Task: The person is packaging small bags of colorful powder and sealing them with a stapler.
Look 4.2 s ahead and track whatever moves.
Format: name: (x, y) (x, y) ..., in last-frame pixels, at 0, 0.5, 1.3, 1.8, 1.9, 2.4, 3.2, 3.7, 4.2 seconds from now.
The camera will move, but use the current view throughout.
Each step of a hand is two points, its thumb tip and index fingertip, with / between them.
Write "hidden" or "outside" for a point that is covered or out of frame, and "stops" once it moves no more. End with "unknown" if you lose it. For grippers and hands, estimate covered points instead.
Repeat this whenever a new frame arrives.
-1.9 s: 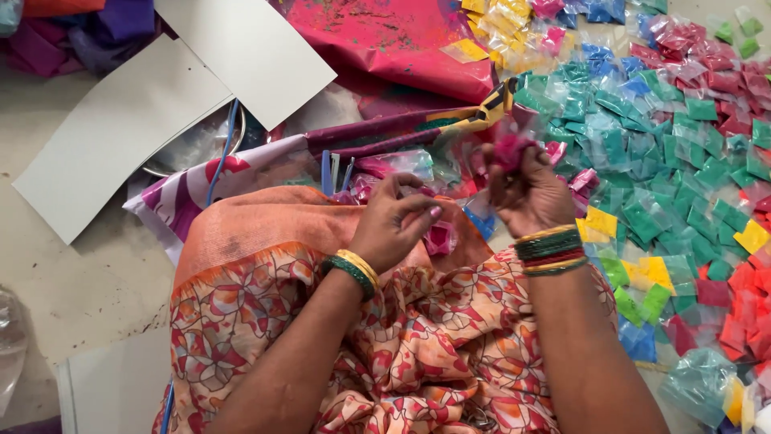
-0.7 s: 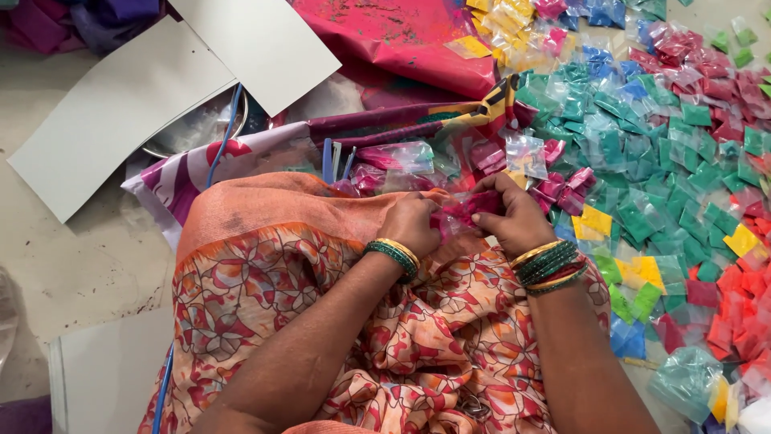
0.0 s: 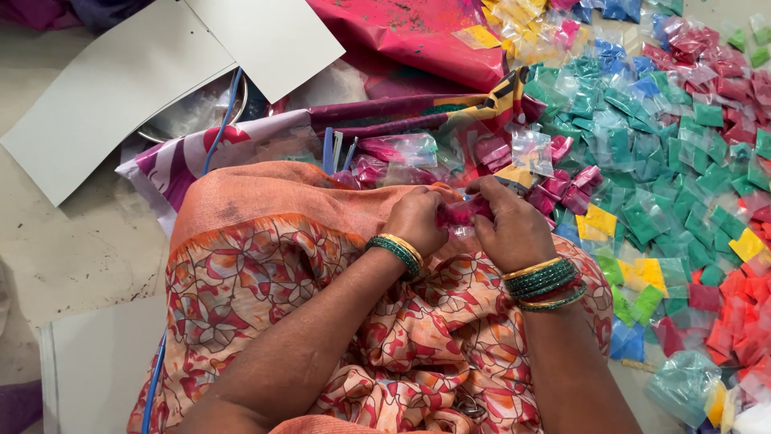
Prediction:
small clear packet of magenta powder: (477, 206) (469, 204) (473, 201) (492, 197) (495, 197) (465, 212) (497, 183) (470, 177) (457, 184)
open pouch of magenta powder: (454, 217) (451, 218) (451, 217) (453, 221) (454, 221) (446, 221) (447, 215) (449, 233) (449, 233)
left hand: (441, 229)/(450, 203) (448, 230)/(444, 209) (440, 233)/(449, 202) (438, 229)/(452, 201) (440, 230)/(451, 202) (444, 226)/(450, 198) (462, 237)/(451, 202) (461, 182)/(454, 173) (443, 163)/(444, 168)
right hand: (477, 215)/(474, 186) (471, 215)/(472, 186) (472, 210)/(471, 193) (485, 213)/(489, 197) (488, 213)/(494, 198) (467, 216)/(460, 199) (520, 177)/(508, 174) (497, 175)/(482, 165) (482, 178)/(485, 173)

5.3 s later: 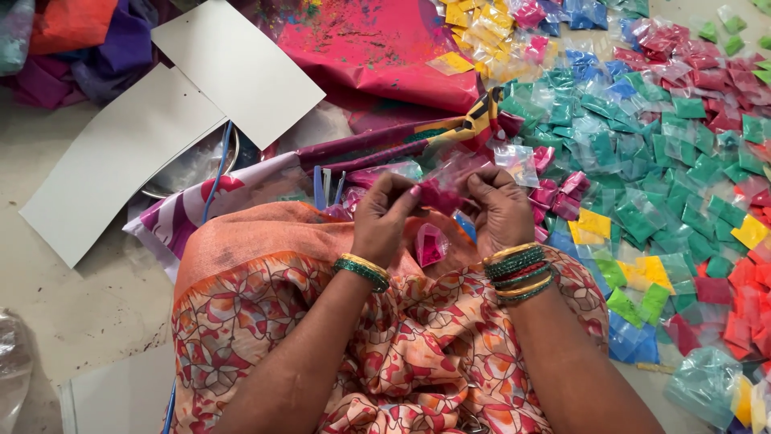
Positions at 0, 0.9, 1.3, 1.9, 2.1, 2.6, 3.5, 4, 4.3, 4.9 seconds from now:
small clear packet of magenta powder: (443, 190) (442, 226) (442, 223) (430, 197) (441, 191) (491, 204) (453, 227) (445, 226) (444, 228) (464, 216)
left hand: (413, 191)/(414, 189) (434, 211)/(430, 212) (435, 217)/(426, 214) (407, 188)/(411, 195) (414, 188)/(415, 187) (416, 256)/(435, 240) (413, 248)/(428, 241) (414, 244)/(437, 234) (414, 248)/(419, 246) (416, 249)/(423, 242)
right hand: (476, 178)/(478, 174) (448, 196)/(447, 187) (455, 185)/(451, 180) (441, 210)/(443, 200) (451, 196)/(446, 188) (488, 208)/(487, 195) (453, 230)/(452, 217) (453, 230)/(448, 218) (454, 230)/(449, 218) (460, 226)/(460, 213)

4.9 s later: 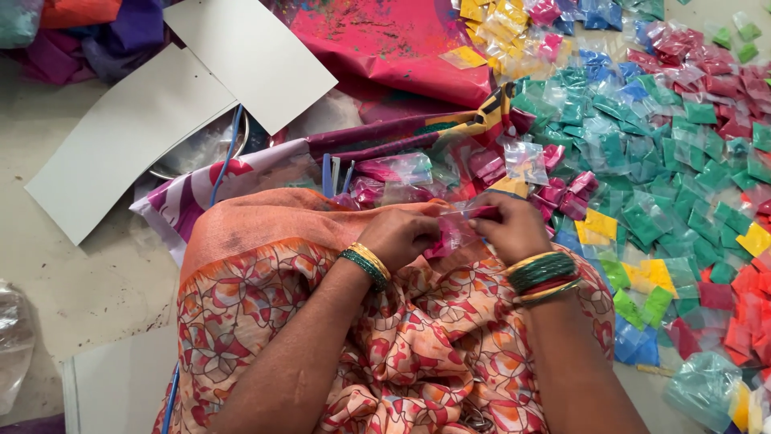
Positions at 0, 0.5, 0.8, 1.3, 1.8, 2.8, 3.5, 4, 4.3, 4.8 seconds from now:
small clear packet of magenta powder: (477, 213) (472, 198) (458, 190) (434, 213) (440, 204) (438, 218) (448, 223) (450, 221) (458, 202) (439, 247)
left hand: (427, 244)/(435, 237) (465, 223)/(442, 195) (452, 206)/(432, 183) (429, 197)/(423, 191) (393, 167)/(391, 175) (427, 202)/(432, 196) (435, 213)/(439, 201) (437, 216)/(439, 201) (407, 180)/(416, 170) (433, 248)/(442, 245)
right hand: (472, 222)/(473, 210) (493, 186)/(475, 184) (483, 181)/(461, 178) (452, 199)/(451, 195) (461, 195)/(462, 193) (448, 206)/(473, 180) (465, 200)/(464, 192) (458, 205)/(455, 199) (458, 214)/(461, 203) (449, 233)/(450, 224)

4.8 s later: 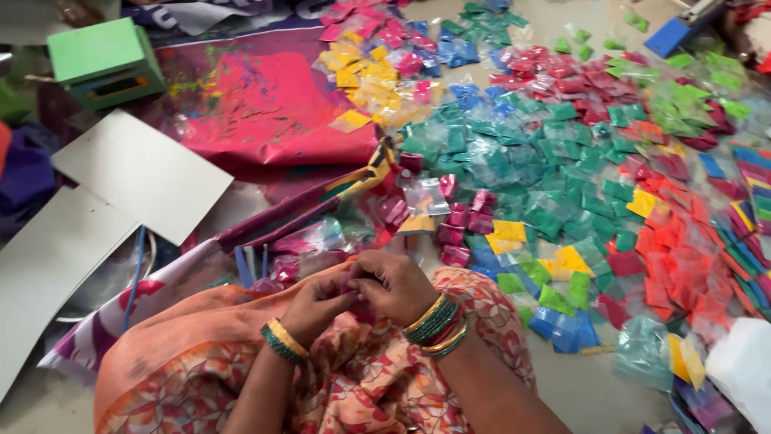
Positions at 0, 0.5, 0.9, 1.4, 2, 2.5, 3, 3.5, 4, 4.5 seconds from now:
small clear packet of magenta powder: (359, 298) (553, 266) (558, 337) (559, 332) (559, 330) (579, 308) (574, 314) (585, 320) (617, 274) (608, 259)
left hand: (359, 299)/(368, 293) (498, 407)/(517, 354) (522, 347)/(505, 319) (521, 326)/(498, 312) (517, 327)/(492, 315) (516, 325)/(492, 314) (515, 324)/(491, 311) (527, 330)/(504, 318) (514, 315)/(500, 312) (536, 336)/(522, 308)
right hand: (358, 284)/(356, 276) (566, 256)/(581, 243) (580, 335)/(590, 325) (580, 343)/(578, 336) (580, 340)/(575, 330) (595, 326)/(590, 314) (592, 333)/(587, 321) (604, 340)/(596, 326) (643, 283)/(635, 275) (637, 266)/(627, 260)

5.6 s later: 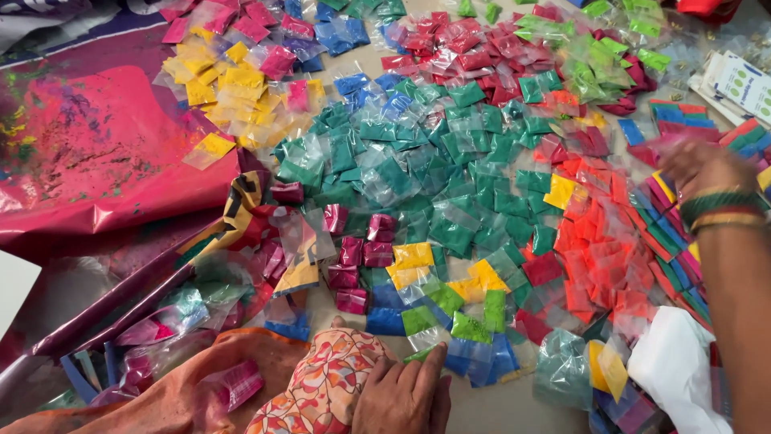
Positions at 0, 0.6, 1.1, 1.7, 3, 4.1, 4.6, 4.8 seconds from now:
open pouch of magenta powder: (235, 385) (235, 385) (235, 385) (235, 385) (271, 365) (292, 404) (257, 362) (252, 356)
small packet of blue powder: hidden hidden hidden hidden (273, 377) (273, 377) (258, 376) (252, 376)
left hand: (440, 385)/(438, 343) (442, 376)/(430, 359) (445, 419)/(438, 396) (296, 428)/(283, 413) (296, 384)/(277, 378) (284, 385)/(240, 360) (246, 376)/(234, 343) (244, 370)/(228, 343)
right hand: (694, 143)/(690, 148) (475, 356)/(470, 346) outside/(454, 416) outside/(486, 433) outside (305, 389)/(317, 360) (281, 347)/(271, 319) (285, 345)/(279, 321)

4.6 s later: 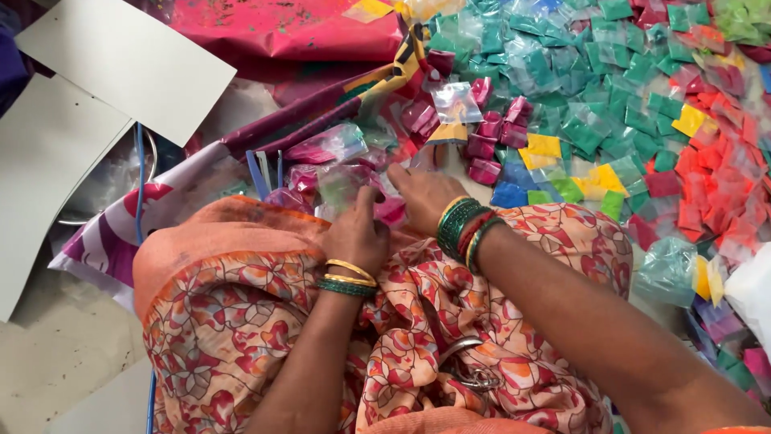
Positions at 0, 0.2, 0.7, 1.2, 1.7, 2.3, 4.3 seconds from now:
open pouch of magenta powder: (389, 211) (385, 205) (409, 220) (415, 221) (405, 225) stops
long white card sheet: (46, 178) (46, 178) (46, 178) (46, 178) (46, 178) (46, 178) outside
small packet of blue powder: (437, 195) (430, 195) (415, 195) (411, 203) stops
left hand: (373, 223)/(371, 191) (373, 217)/(365, 191) (395, 211)/(379, 197) (199, 187)/(196, 179) (191, 189)/(187, 181) (174, 167)/(179, 162) (9, 133)/(67, 128)
right hand: (404, 207)/(400, 181) (411, 204)/(409, 183) (421, 198)/(417, 186) (408, 232)/(409, 181) (401, 190)/(414, 154) (411, 179)/(418, 160) (555, 293)/(571, 272)

